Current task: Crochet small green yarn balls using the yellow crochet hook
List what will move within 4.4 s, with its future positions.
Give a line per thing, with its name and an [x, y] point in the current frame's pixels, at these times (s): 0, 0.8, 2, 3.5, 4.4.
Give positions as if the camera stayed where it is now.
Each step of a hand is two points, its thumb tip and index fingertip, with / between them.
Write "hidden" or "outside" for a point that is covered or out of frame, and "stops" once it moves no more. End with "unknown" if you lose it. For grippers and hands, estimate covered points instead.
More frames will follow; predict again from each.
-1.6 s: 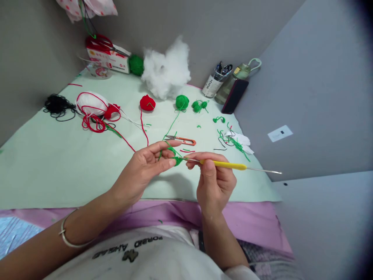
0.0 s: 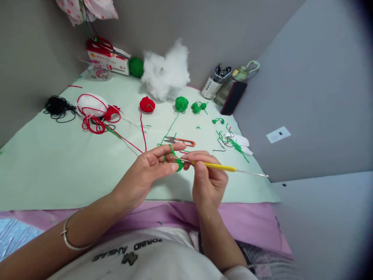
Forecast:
yellow crochet hook: [220, 167] [217, 159] [210, 180] [216, 164] [217, 157]
right hand: [200, 161]/[189, 160] [200, 155]/[190, 156] [189, 165]/[183, 159] [197, 158]/[186, 157] [204, 155]/[193, 157]

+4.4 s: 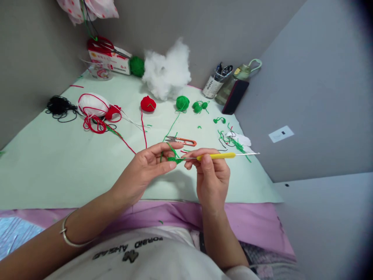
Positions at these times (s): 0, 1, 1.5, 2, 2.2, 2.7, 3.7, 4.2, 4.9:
yellow crochet hook: [218, 156] [195, 188] [215, 157] [191, 194] [225, 164] [227, 171] [209, 183] [194, 189] [218, 157]
left hand: [179, 162]/[182, 147] [181, 155]/[185, 146] [178, 160]/[183, 148] [181, 163]/[182, 144] [176, 157]/[181, 144] [175, 152]/[183, 146] [179, 157]/[184, 147] [182, 158]/[185, 146] [178, 163]/[182, 147]
right hand: [205, 154]/[193, 156] [185, 166]/[177, 159] [201, 154]/[191, 155] [181, 169]/[173, 163] [203, 159]/[193, 157] [202, 162]/[195, 156] [189, 167]/[181, 160] [185, 166]/[176, 160] [203, 156]/[192, 158]

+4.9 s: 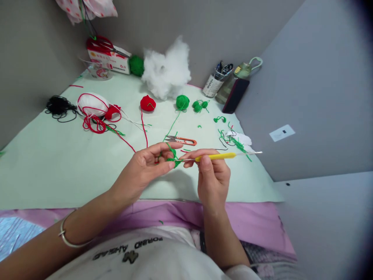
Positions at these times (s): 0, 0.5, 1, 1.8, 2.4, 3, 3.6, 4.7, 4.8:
yellow crochet hook: [218, 156] [225, 174] [208, 183] [221, 177] [189, 198] [197, 188] [217, 156] [223, 165] [217, 160]
small green crochet piece: [175, 161] [174, 157] [177, 160] [172, 155] [172, 152] [175, 159] [175, 159] [171, 155] [174, 159]
left hand: [178, 162]/[181, 147] [177, 157]/[182, 147] [178, 155]/[184, 150] [173, 160]/[177, 142] [183, 166]/[182, 143] [180, 155]/[184, 147] [176, 159]/[179, 146] [173, 152]/[180, 147] [176, 155]/[182, 146]
right hand: [203, 156]/[192, 158] [199, 164]/[189, 160] [189, 166]/[182, 159] [197, 167]/[187, 161] [180, 170]/[171, 164] [184, 167]/[178, 160] [205, 154]/[193, 156] [200, 159]/[192, 155] [200, 155]/[190, 154]

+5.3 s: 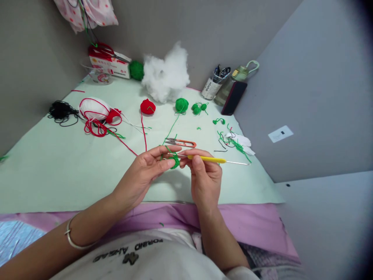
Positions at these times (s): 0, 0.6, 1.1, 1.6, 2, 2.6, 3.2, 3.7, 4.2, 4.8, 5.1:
yellow crochet hook: [211, 159] [220, 161] [219, 160] [212, 166] [224, 180] [295, 152] [256, 112] [197, 83] [195, 85] [209, 94] [216, 84]
small green crochet piece: [175, 162] [175, 164] [176, 168] [180, 169] [184, 164] [260, 146] [214, 122] [178, 94] [179, 93] [191, 90] [186, 95]
loose green yarn skein: hidden hidden [168, 156] [168, 156] [156, 151] [145, 147] [127, 135] stops
left hand: [178, 159]/[181, 149] [178, 162]/[180, 152] [178, 165]/[178, 142] [185, 166]/[174, 136] [185, 163]/[180, 128] outside [101, 48]/[108, 49] outside [175, 87]/[175, 88] [193, 81]/[191, 87] [189, 87]/[188, 83]
right hand: [194, 155]/[186, 154] [205, 158]/[193, 158] [204, 158]/[194, 162] [198, 162]/[188, 163] [193, 162]/[193, 164] [277, 137]/[272, 139] [230, 105]/[229, 114] [183, 80]/[186, 91] [181, 82]/[183, 91] [195, 88]/[192, 93] [199, 82]/[192, 82]

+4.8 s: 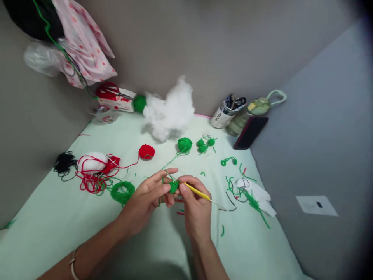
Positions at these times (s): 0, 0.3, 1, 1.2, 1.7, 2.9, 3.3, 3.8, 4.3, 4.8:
yellow crochet hook: [198, 192] [182, 275] outside outside outside [152, 247] [148, 269] [147, 242] [150, 237] [154, 260]
small green crochet piece: [174, 186] [146, 255] outside outside [77, 246] [113, 237] [114, 220] [117, 225] [122, 222] [121, 220]
left hand: [173, 183]/[178, 171] [145, 258]/[158, 214] outside/[75, 258] outside/[72, 254] [76, 255]/[92, 212] [110, 235]/[125, 207] [119, 222]/[126, 194] [117, 223]/[132, 196] [121, 219]/[133, 194] [122, 220]/[131, 196]
right hand: [179, 185]/[177, 182] [158, 262]/[148, 254] outside outside [87, 273]/outside [136, 232]/[126, 232] [129, 235]/[112, 231] [130, 224]/[118, 222] [137, 223]/[128, 220] [135, 234]/[118, 232]

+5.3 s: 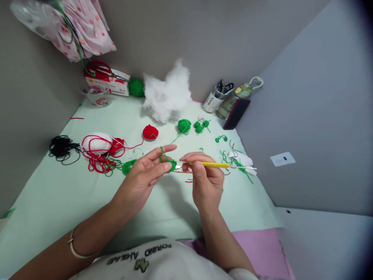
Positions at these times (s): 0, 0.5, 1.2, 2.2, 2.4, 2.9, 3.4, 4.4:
yellow crochet hook: [213, 164] [208, 165] [209, 174] [216, 171] [205, 195] [213, 191] [208, 167] [222, 179]
small green crochet piece: [172, 166] [174, 167] [174, 166] [171, 165] [176, 168] [176, 177] [174, 170] [170, 171]
left hand: [174, 160]/[176, 147] [176, 163]/[177, 150] [177, 164]/[177, 148] [173, 163]/[171, 145] [178, 169]/[177, 153] [179, 173]/[177, 145] [176, 173]/[166, 142] [173, 168]/[176, 153]
right hand: [195, 162]/[186, 162] [192, 160]/[184, 161] [190, 165]/[182, 163] [199, 165]/[188, 165] [187, 173]/[179, 168] [191, 176]/[183, 173] [199, 163]/[190, 166] [194, 175]/[183, 172]

